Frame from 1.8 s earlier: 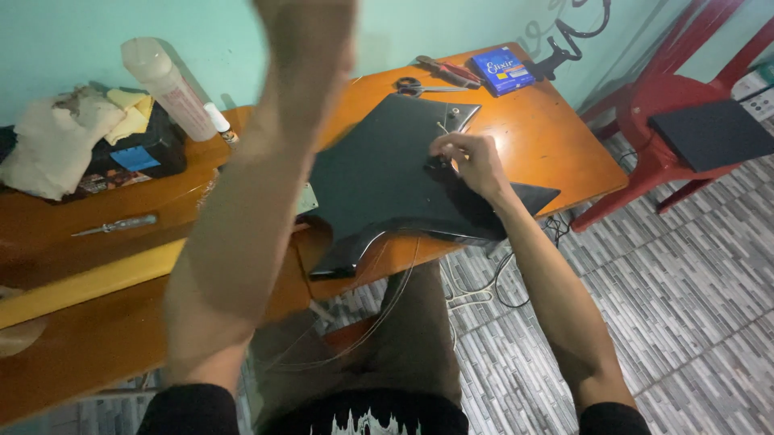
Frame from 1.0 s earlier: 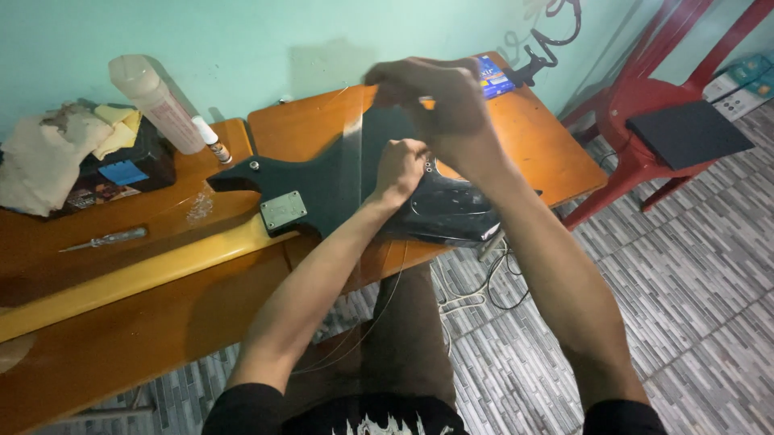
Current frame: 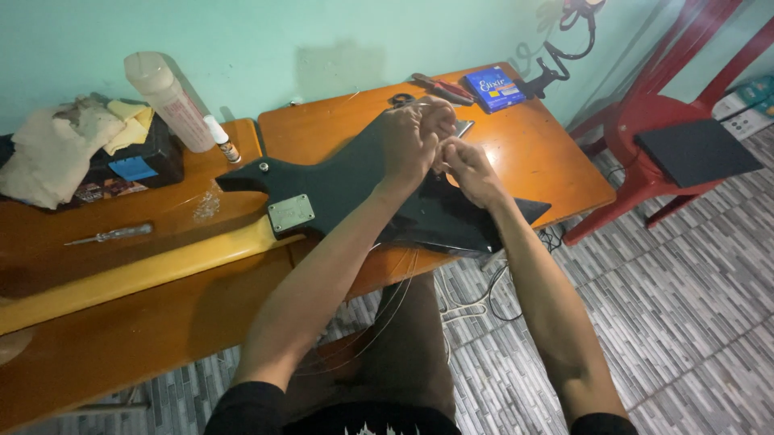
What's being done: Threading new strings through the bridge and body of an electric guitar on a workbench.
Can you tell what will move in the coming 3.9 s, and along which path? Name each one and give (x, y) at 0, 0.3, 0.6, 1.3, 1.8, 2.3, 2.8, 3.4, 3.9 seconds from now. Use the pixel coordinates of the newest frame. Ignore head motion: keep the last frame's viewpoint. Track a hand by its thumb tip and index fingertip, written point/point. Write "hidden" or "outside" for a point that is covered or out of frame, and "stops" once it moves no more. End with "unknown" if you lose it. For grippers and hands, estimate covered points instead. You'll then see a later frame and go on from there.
black electric guitar: (345, 193) (345, 193) (345, 193) (345, 193) (345, 193) (345, 193) (345, 193) (329, 208) (330, 193)
thin metal guitar string: (438, 135) (430, 127) (417, 118) (377, 110) (367, 111) (368, 154) hidden hidden hidden
left hand: (424, 130)/(426, 120) (419, 106)/(422, 116) (407, 94)/(423, 110) (401, 100)/(421, 105) (367, 126)/(365, 103) (220, 272)/(217, 252) (200, 283)/(192, 284) (121, 267)/(113, 257) (121, 265)/(116, 267)
right hand: (439, 144)/(432, 159) (421, 144)/(429, 160) (430, 131)/(424, 150) (423, 146)/(408, 145) (425, 143)/(416, 145) (423, 168)/(411, 148) (476, 274)/(475, 208) (512, 234)/(524, 196) (509, 198)/(560, 164)

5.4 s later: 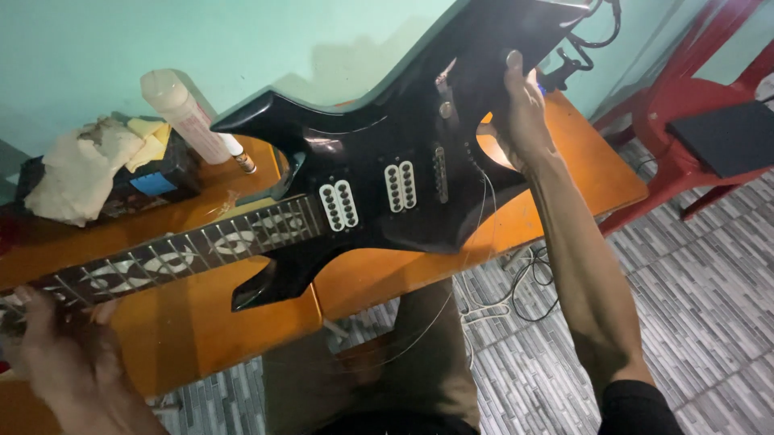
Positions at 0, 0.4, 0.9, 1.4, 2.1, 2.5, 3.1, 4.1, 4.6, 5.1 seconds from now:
black electric guitar: (363, 196) (368, 204) (362, 209) (355, 222) (353, 218) (352, 219) (329, 221) (340, 213) stops
thin metal guitar string: (466, 236) (466, 236) (466, 236) (466, 236) (466, 236) (466, 236) (466, 236) (466, 236) (408, 164) (391, 149)
left hand: (34, 285)/(20, 281) (42, 330)/(41, 325) (8, 343)/(40, 343) (55, 312)/(78, 333) (62, 311)/(85, 331) (63, 315)/(81, 327) (98, 285)/(108, 302) (148, 291)/(119, 293) (431, 183)/(431, 180) (425, 164)/(431, 161)
right hand: (516, 54)/(487, 57) (495, 55)/(491, 68) (450, 77)/(445, 98) (433, 115)/(430, 141) (437, 141)/(433, 159) (435, 148)/(429, 163) (435, 149)/(433, 156) (433, 181)/(432, 178) (431, 181)/(426, 164) (434, 184)/(427, 152)

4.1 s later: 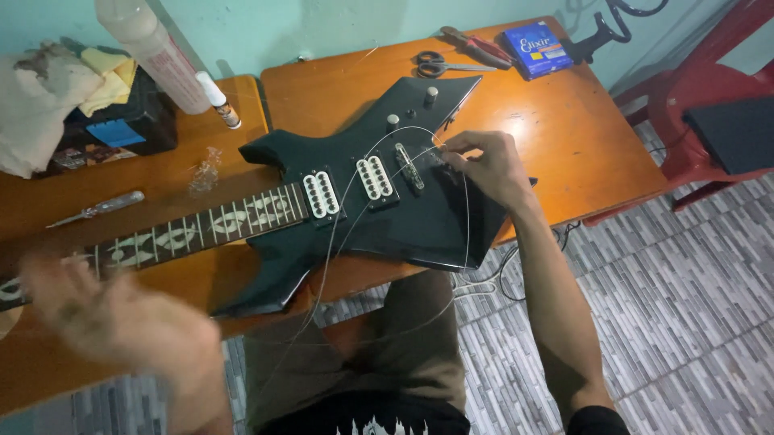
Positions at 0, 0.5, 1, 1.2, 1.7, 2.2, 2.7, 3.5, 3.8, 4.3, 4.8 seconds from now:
thin metal guitar string: (351, 181) (420, 134) (401, 114) (403, 127) (391, 124) (384, 130) (399, 146) (394, 142) (398, 137) stops
left hand: (108, 264)/(71, 265) (441, 155)/(441, 151) (438, 133)/(445, 130) (442, 136)/(449, 134) (433, 132)/(434, 134) (395, 140)/(413, 115) (421, 151)/(428, 134) (428, 143)/(427, 129) (429, 137)/(429, 128) (431, 142)/(430, 135) (439, 145)/(436, 134)
right hand: (445, 153)/(444, 149) (443, 153)/(440, 134) (446, 157)/(442, 120) (447, 152)/(441, 131) (447, 139)/(443, 123) (447, 142)/(438, 127) (446, 142)/(436, 129) (441, 150)/(427, 131) (438, 149)/(432, 130) stops

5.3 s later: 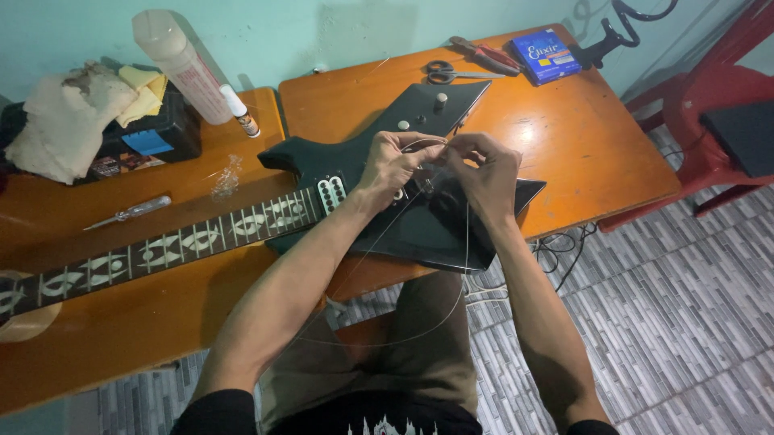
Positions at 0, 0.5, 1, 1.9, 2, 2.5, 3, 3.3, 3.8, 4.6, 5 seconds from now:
thin metal guitar string: (414, 141) (416, 143) (423, 135) (419, 131) (422, 129) (435, 134) (434, 131) (428, 133) (427, 143) (444, 146) (446, 143)
left hand: (446, 148)/(446, 140) (444, 146)/(450, 137) (412, 125)/(425, 134) (416, 129)/(423, 124) (423, 124)/(428, 120) (441, 134)/(451, 125) (435, 132)/(447, 126) (420, 131)/(436, 128) (422, 143)/(436, 141) (444, 145)/(461, 140) (446, 143)/(462, 138)
right hand: (447, 148)/(446, 141) (457, 147)/(453, 138) (467, 144)/(464, 138) (445, 152)/(441, 139) (454, 156)/(441, 143) (455, 158)/(440, 145) (442, 159)/(440, 156) (445, 158)/(436, 148) (444, 159)/(439, 146) (452, 160)/(445, 152) (453, 142)/(445, 135)

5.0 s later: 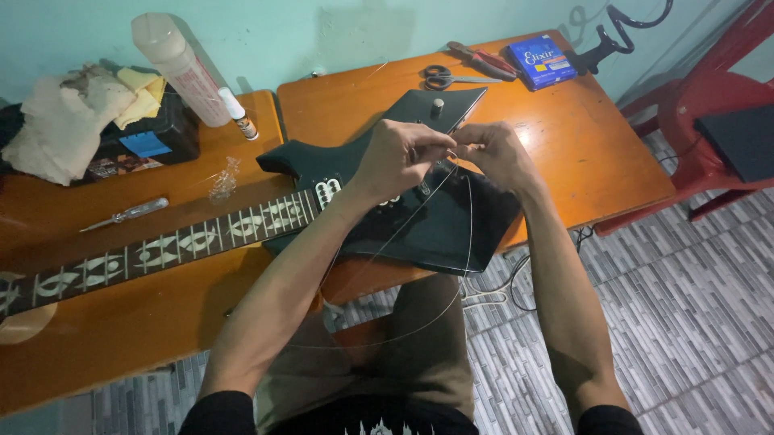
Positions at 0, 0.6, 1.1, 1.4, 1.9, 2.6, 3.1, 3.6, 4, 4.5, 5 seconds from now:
thin metal guitar string: (441, 147) (439, 146) (443, 146) (444, 147) (446, 145) (440, 149) (442, 151) (428, 154) (417, 185) (416, 171) (423, 176)
left hand: (442, 147)/(457, 143) (440, 146)/(456, 142) (442, 147)/(457, 144) (443, 146)/(457, 144) (444, 144)/(457, 142) (442, 144)/(455, 142) (440, 155)/(455, 147) (434, 144)/(439, 142) (442, 187)/(447, 161) (433, 150)/(434, 165) (434, 162)/(439, 177)
right hand: (449, 147)/(441, 140) (440, 164)/(445, 164) (450, 163)/(445, 158) (453, 163)/(448, 159) (451, 163)/(446, 155) (451, 168)/(446, 163) (451, 167)/(447, 160) (447, 164)/(443, 157) (446, 169)/(440, 162) (448, 165)/(442, 152) (446, 167)/(440, 161)

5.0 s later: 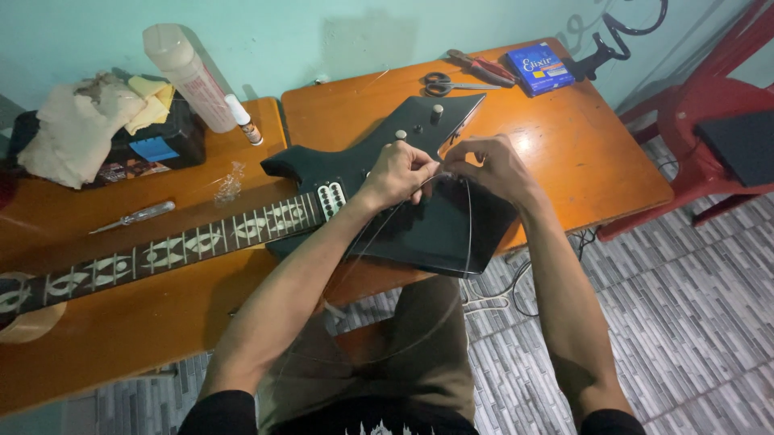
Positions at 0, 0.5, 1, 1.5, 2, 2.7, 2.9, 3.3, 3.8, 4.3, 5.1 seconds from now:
thin metal guitar string: (423, 178) (424, 176) (427, 173) (425, 174) (416, 167) (419, 169) (417, 168) (418, 168) (419, 167) (422, 158) (420, 159)
left hand: (435, 164)/(439, 178) (430, 163)/(438, 174) (433, 164)/(439, 176) (431, 166)/(438, 178) (412, 166)/(419, 174) (416, 166)/(425, 172) (415, 167)/(423, 174) (418, 167)/(426, 175) (420, 166)/(429, 172) (421, 159)/(428, 164) (419, 160)/(425, 169)
right hand: (446, 169)/(440, 163) (448, 172)/(443, 165) (445, 171)/(443, 166) (443, 169)/(442, 165) (446, 169)/(446, 166) (438, 162)/(435, 157) (439, 167)/(437, 160) (440, 164)/(438, 161) (439, 162)/(438, 162) (454, 139)/(447, 143) (450, 150)/(447, 152)

